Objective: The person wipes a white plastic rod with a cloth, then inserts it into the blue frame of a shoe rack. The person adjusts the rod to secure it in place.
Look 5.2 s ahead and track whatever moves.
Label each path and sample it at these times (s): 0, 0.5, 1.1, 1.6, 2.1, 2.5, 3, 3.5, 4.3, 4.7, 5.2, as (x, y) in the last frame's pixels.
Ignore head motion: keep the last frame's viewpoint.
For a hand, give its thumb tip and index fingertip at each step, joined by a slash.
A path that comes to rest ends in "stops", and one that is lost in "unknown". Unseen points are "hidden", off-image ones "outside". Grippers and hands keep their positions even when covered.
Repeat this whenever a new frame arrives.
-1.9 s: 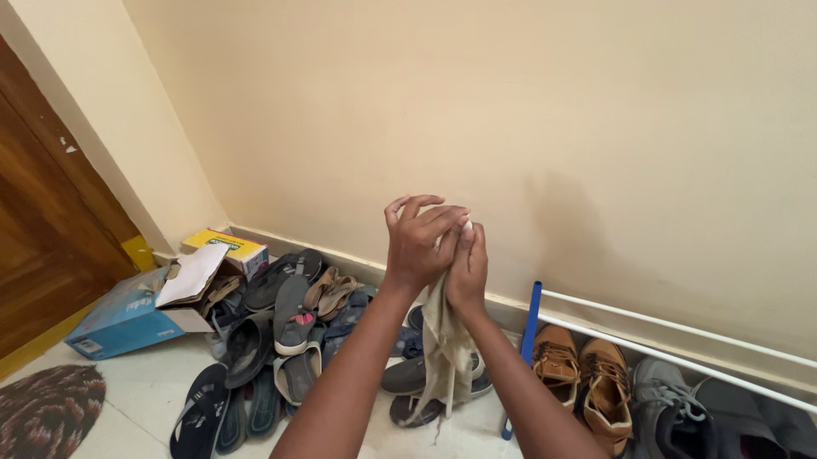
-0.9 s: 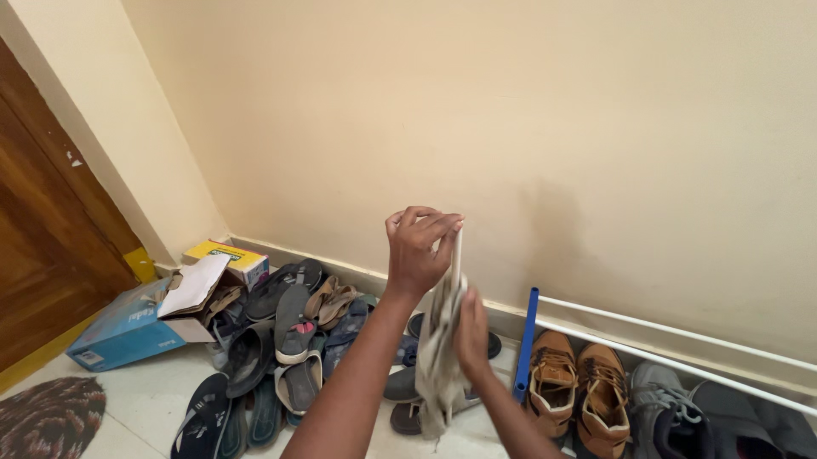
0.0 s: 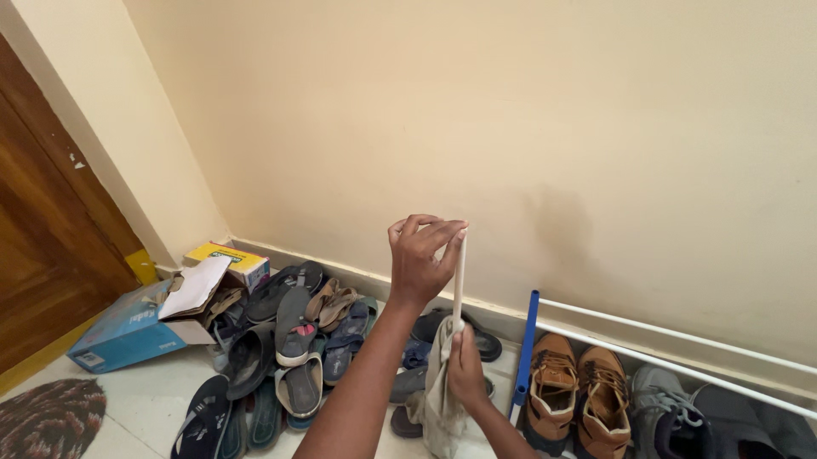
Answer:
white plastic rod: (456, 321) (452, 323) (451, 338) (445, 317) (440, 334) (443, 339) (446, 339) (441, 319) (436, 324) (440, 324) (441, 334)
beige cloth: (439, 389) (431, 386) (436, 334) (426, 373) (424, 398) (426, 343) (430, 352) (424, 376) (422, 393) (420, 387) (426, 340)
left hand: (461, 233)/(464, 227) (462, 228)/(460, 227) (455, 228)/(463, 227) (455, 234)/(454, 228) (452, 238)/(446, 225) (449, 237)/(444, 226) (450, 239)/(447, 224) (449, 242)/(444, 228) (448, 245)/(444, 216) (451, 249)/(450, 220) (448, 248)/(449, 223)
right hand: (456, 332)/(451, 332) (457, 329)/(456, 323) (458, 265)/(447, 261) (447, 319)/(441, 308) (443, 352)/(438, 347) (443, 276)/(441, 263) (447, 272)/(437, 267) (441, 311)/(435, 307) (437, 347)/(434, 347) (443, 340)/(438, 332) (446, 258)/(437, 246)

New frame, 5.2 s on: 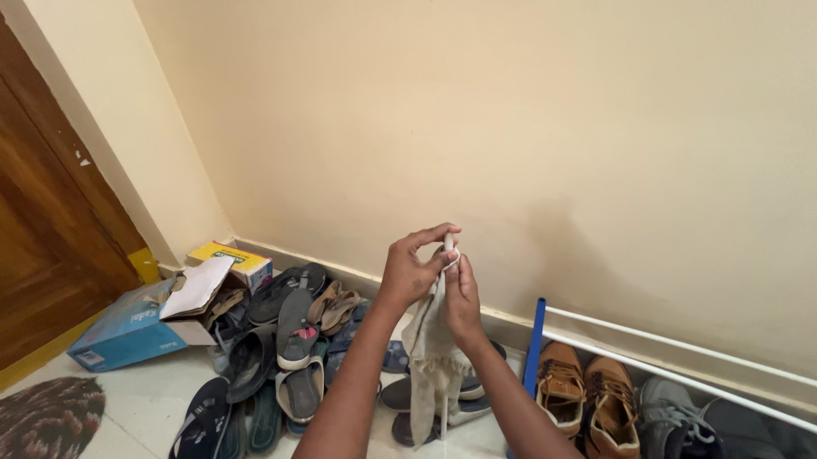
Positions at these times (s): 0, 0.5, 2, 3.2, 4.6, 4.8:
white plastic rod: (447, 342) (450, 325) (449, 345) (446, 340) (446, 359) (444, 357)
beige cloth: (431, 347) (429, 386) (432, 363) (428, 403) (428, 371) (424, 377)
left hand: (455, 254)/(457, 229) (473, 258)/(463, 229) (465, 261)/(468, 227) (454, 257)/(459, 227) (457, 273)/(451, 244) (456, 268)/(454, 246)
right hand: (452, 264)/(443, 251) (451, 327)/(450, 314) (459, 279)/(450, 269) (442, 356)/(442, 350) (452, 284)/(443, 265) (447, 288)/(442, 263)

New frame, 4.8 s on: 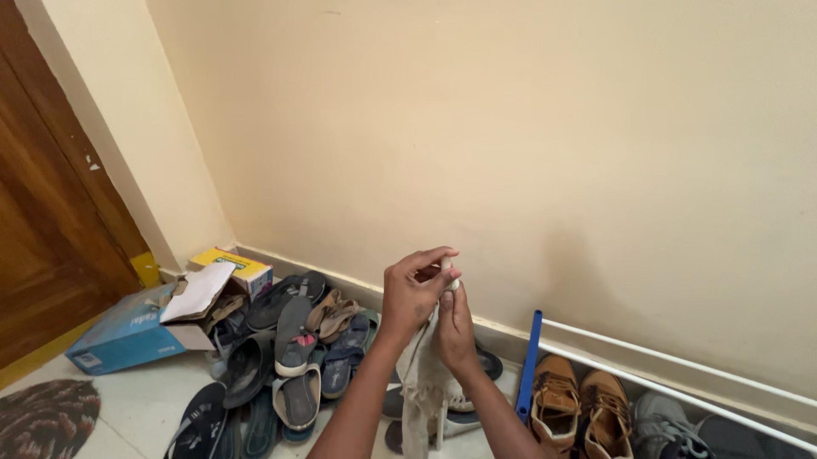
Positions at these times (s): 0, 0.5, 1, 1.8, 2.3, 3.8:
white plastic rod: (443, 360) (445, 346) (441, 355) (448, 364) (441, 365) (410, 312)
beige cloth: (424, 380) (425, 400) (422, 419) (433, 374) (421, 382) (436, 400)
left hand: (457, 273)/(455, 252) (458, 273)/(457, 251) (452, 278)/(452, 247) (461, 283)/(468, 257) (454, 277)/(449, 258) (411, 320)/(431, 332)
right hand: (447, 294)/(442, 270) (443, 352)/(438, 342) (439, 392)/(439, 377) (464, 297)/(453, 283) (446, 305)/(442, 283) (432, 388)/(433, 375)

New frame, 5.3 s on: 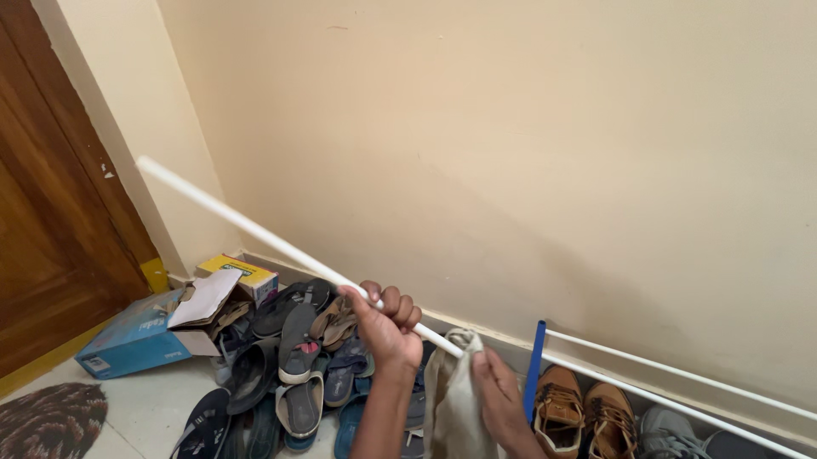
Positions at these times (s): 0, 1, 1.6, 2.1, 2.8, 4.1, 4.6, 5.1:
white plastic rod: (325, 273) (323, 263) (322, 296) (378, 309) (352, 297) (565, 282) (508, 339) (493, 348)
beige cloth: (454, 398) (467, 403) (526, 391) (514, 387) (531, 396) (545, 308) (507, 332) (488, 362)
left hand: (334, 290)/(375, 301) (367, 292)/(385, 283) (367, 297)/(367, 295) (377, 301)/(384, 302) (392, 300)/(388, 295) (475, 392)/(491, 366) (511, 287)/(501, 254) (511, 277)/(514, 267)
right hand: (479, 353)/(464, 352) (499, 359)/(484, 356) (583, 345)/(555, 331) (543, 341)/(536, 320) (537, 332)/(543, 328) (616, 247)/(619, 212) (531, 298)/(527, 269) (492, 342)/(493, 324)

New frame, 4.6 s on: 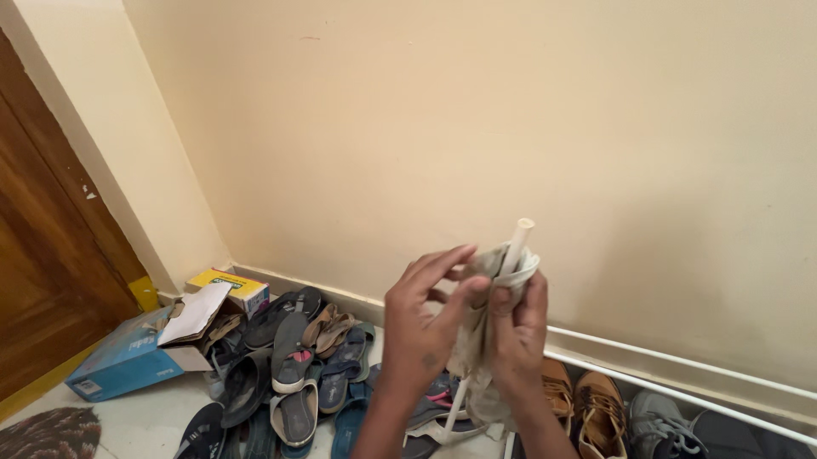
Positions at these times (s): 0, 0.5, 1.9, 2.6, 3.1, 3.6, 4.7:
white plastic rod: (484, 331) (472, 341) (454, 353) (432, 357) (443, 377) (444, 368) (437, 356)
beige cloth: (483, 325) (471, 356) (448, 395) (477, 368) (458, 392) (476, 358) (426, 417)
left hand: (480, 280)/(471, 249) (480, 270)/(484, 261) (445, 272)/(437, 251) (444, 267)/(433, 245) (457, 305)/(452, 281) (451, 277)/(451, 259) (428, 262)/(433, 256)
right hand: (503, 290)/(500, 263) (473, 336)/(474, 319) (464, 355)/(459, 333) (544, 303)/(528, 296) (463, 326)/(466, 306) (490, 299)/(488, 289) (447, 378)/(434, 363)

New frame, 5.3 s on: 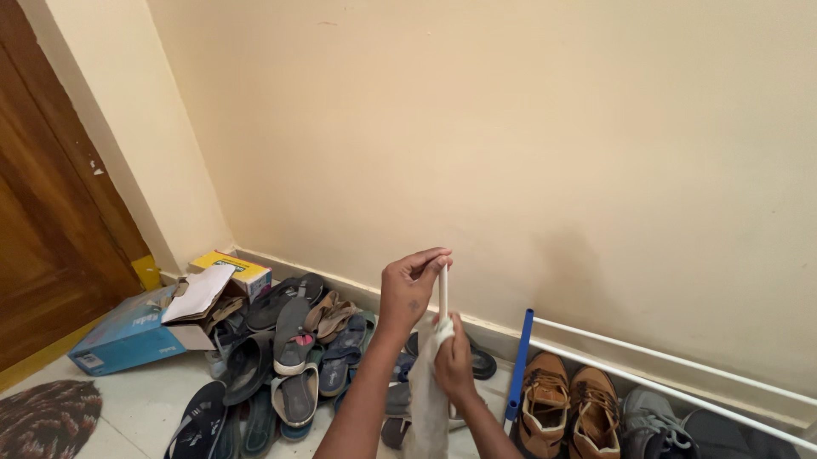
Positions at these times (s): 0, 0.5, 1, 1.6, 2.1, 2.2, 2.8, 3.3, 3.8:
white plastic rod: (443, 347) (445, 354) (449, 356) (457, 363) (450, 349) (451, 353) (461, 358) (454, 345) (455, 349)
beige cloth: (426, 389) (424, 386) (430, 387) (436, 366) (434, 392) (434, 400) (446, 362) (436, 388) (434, 400)
left hand: (443, 258)/(447, 250) (448, 261)/(451, 251) (451, 263)/(454, 253) (463, 267)/(466, 259) (456, 263)/(460, 257) (458, 262)/(460, 257) (476, 262)/(479, 256) (465, 258)/(467, 253) (465, 258)/(469, 255)
right hand: (450, 333)/(438, 320) (460, 317)/(449, 303) (461, 332)/(446, 318) (475, 290)/(470, 281) (454, 353)/(444, 350) (457, 365)/(442, 365) (488, 279)/(466, 269) (465, 342)/(452, 331) (464, 366)/(450, 359)

